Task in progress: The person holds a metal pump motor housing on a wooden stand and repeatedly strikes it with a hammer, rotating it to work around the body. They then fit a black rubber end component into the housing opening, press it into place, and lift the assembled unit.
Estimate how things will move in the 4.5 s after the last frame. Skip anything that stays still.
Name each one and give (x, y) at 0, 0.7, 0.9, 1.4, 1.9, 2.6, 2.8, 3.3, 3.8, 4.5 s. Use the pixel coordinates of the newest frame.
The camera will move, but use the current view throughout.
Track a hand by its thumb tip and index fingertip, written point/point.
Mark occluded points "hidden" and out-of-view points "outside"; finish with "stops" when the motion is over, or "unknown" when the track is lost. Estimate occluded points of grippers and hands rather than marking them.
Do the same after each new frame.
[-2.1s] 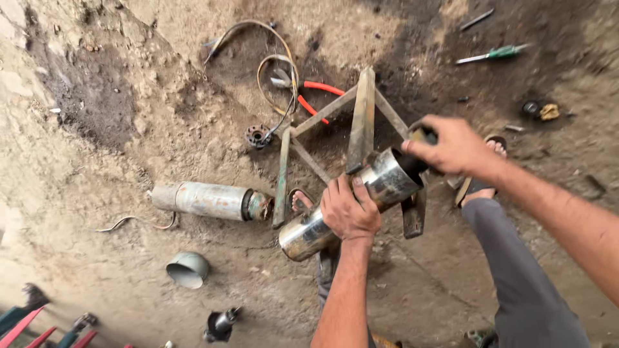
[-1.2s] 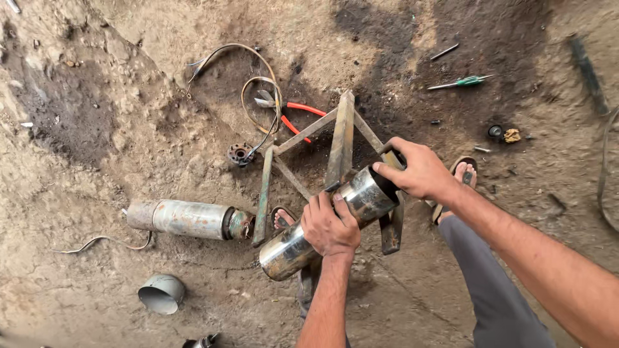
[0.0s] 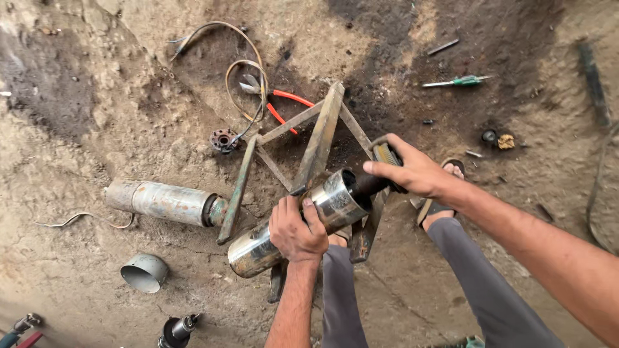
shiny steel pump motor housing with shaft: (300, 224) (305, 223) (304, 224) (302, 224) (305, 222) (306, 221) (319, 216) (311, 220) (302, 224) (304, 224)
black rubber ring: hidden hidden hidden hidden hidden hidden hidden hidden (417, 149) (392, 156)
left hand: (308, 200)/(301, 204) (297, 205)/(291, 195) (299, 203)/(294, 194) (311, 197)/(306, 194) (323, 193)/(314, 182) (326, 190)/(316, 180) (327, 191)/(317, 180) (321, 193)/(316, 183) (314, 198)/(305, 195) (302, 200)/(293, 196)
right hand: (364, 167)/(371, 147) (359, 181)/(366, 154) (360, 180)/(367, 147) (378, 161)/(378, 147) (434, 72)/(415, 96) (426, 88)/(415, 116) (413, 113)/(436, 123) (408, 119)/(425, 129) (412, 163)/(401, 155) (388, 173)/(381, 160)

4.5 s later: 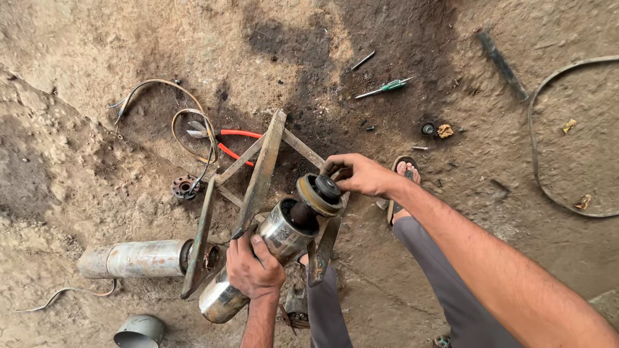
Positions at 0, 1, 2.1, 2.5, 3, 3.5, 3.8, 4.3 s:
shiny steel pump motor housing with shaft: (263, 256) (259, 250) (234, 243) (236, 241) (242, 239) (246, 232) (247, 228) (247, 243)
small black cap with metal centre: (428, 129) (428, 129) (428, 129) (428, 129) (428, 129) (425, 116) (453, 5) outside
black rubber ring: (334, 172) (447, 185) (444, 158) (443, 138) (432, 119) (425, 111) outside hidden
left hand: (255, 235)/(250, 231) (252, 231)/(243, 227) (205, 224)/(198, 220) (212, 228)/(202, 229) (221, 226)/(218, 231) (223, 222)/(217, 221) (224, 219)/(211, 215) (222, 234)/(220, 226)
right hand: (334, 189)/(324, 177) (439, 189)/(440, 183) (442, 165)/(442, 157) (444, 142)/(442, 135) (427, 124)/(428, 119) (422, 116)/(425, 106) outside outside

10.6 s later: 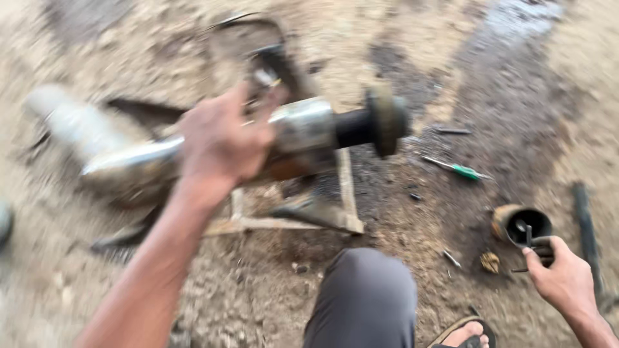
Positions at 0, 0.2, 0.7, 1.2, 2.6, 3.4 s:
shiny steel pump motor housing with shaft: (218, 150) (228, 151) (237, 141) (241, 139) (232, 150) (218, 149)
left hand: (274, 93)/(260, 103) (289, 85)/(264, 96) (292, 76)/(271, 92) (291, 75)/(270, 109) (283, 85)/(264, 115) (249, 90)/(246, 102)
right hand: (526, 254)/(536, 252) (495, 229)/(504, 219) (447, 85)/(440, 86) (379, 90)/(384, 72) (383, 74)/(378, 89) (365, 97)/(360, 88)

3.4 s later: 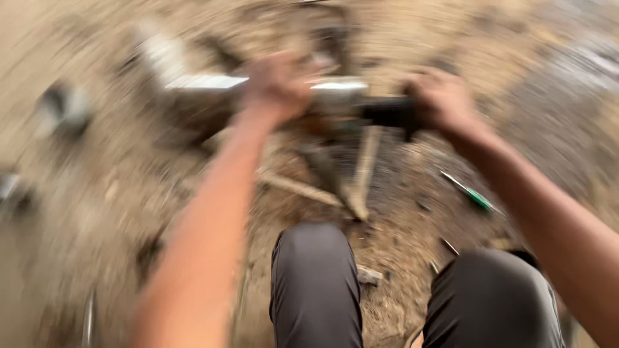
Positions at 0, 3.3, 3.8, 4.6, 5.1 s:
shiny steel pump motor housing with shaft: (271, 104) (390, 99) (283, 107) (265, 107) (252, 100)
round motor end cover: hidden (322, 100) (276, 97) (182, 91) (160, 87)
left hand: (311, 65)/(305, 74) (270, 221)/(236, 200) (232, 163)/(225, 161) (198, 83)/(188, 76) (177, 80)/(163, 76)
right hand: (404, 99)/(403, 90) (422, 108)/(456, 67) (331, 122)/(365, 79) (298, 114)/(333, 70) (429, 59)/(417, 71)

